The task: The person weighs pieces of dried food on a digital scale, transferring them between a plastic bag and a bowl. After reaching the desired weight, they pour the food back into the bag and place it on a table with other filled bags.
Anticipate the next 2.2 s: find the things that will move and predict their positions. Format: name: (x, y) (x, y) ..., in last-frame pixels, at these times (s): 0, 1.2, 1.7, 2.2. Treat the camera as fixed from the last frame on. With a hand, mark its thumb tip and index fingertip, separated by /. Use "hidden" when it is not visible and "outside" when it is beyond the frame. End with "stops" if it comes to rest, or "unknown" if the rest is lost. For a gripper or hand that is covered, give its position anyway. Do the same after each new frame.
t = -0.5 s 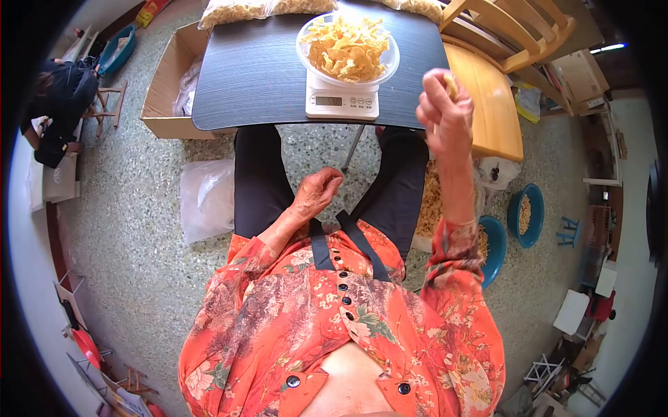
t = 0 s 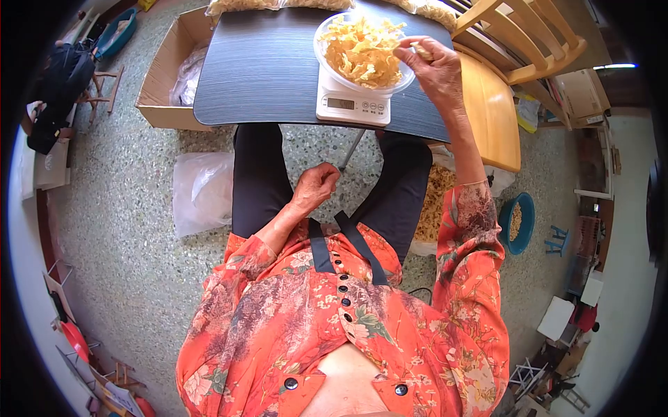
small handful of dried yellow food strips: (423, 52) hidden (390, 48) (434, 38)
right hand: (394, 51)/(400, 42) (454, 38)/(442, 46) (374, 51)/(379, 38) (410, 38)/(408, 32)

